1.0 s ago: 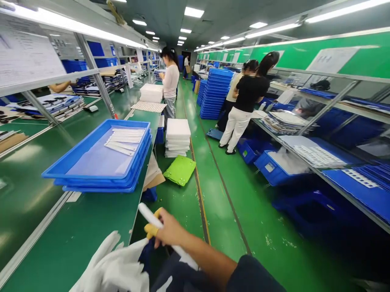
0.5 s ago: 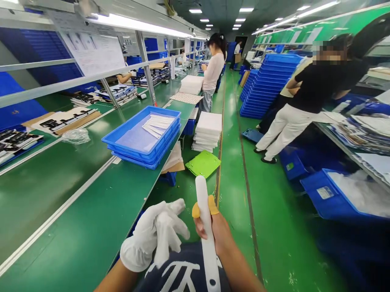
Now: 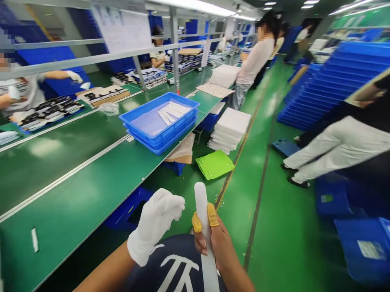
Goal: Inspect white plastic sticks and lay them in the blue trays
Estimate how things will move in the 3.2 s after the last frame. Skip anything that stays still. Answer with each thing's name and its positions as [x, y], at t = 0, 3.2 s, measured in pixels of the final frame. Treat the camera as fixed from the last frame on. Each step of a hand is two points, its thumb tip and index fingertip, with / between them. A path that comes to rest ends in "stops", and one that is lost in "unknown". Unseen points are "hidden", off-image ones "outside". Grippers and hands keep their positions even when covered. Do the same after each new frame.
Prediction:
white plastic stick: [207, 242] [114, 219]
white wiping cloth: [169, 208] [107, 211]
left hand: [183, 197]/[173, 208] [109, 202]/[118, 189]
right hand: [208, 204]/[195, 212] [112, 197]/[115, 211]

